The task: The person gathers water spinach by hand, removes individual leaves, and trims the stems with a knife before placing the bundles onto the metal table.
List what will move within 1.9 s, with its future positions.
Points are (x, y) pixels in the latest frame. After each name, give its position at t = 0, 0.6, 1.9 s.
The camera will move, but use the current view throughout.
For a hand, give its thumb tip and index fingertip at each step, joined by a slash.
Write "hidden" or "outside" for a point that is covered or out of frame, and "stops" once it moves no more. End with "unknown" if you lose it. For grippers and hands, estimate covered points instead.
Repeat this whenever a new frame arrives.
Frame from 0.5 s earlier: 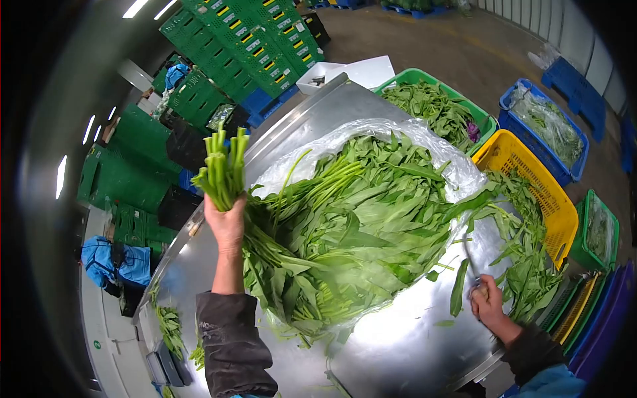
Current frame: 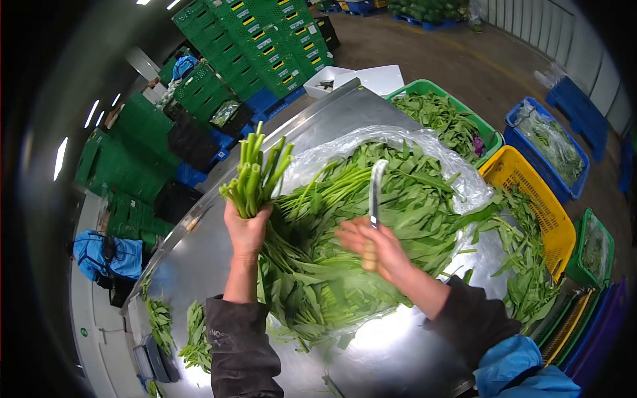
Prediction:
bunch of water spinach: (271, 243) (279, 230) (164, 309)
curved knife with wooden handle: (373, 214) (333, 184) (335, 179)
left hand: (266, 203)/(252, 186) (282, 195)/(264, 179) (117, 307)/(110, 299)
right hand: (362, 226)/(355, 221) (320, 187)/(315, 181) (320, 196)/(317, 189)

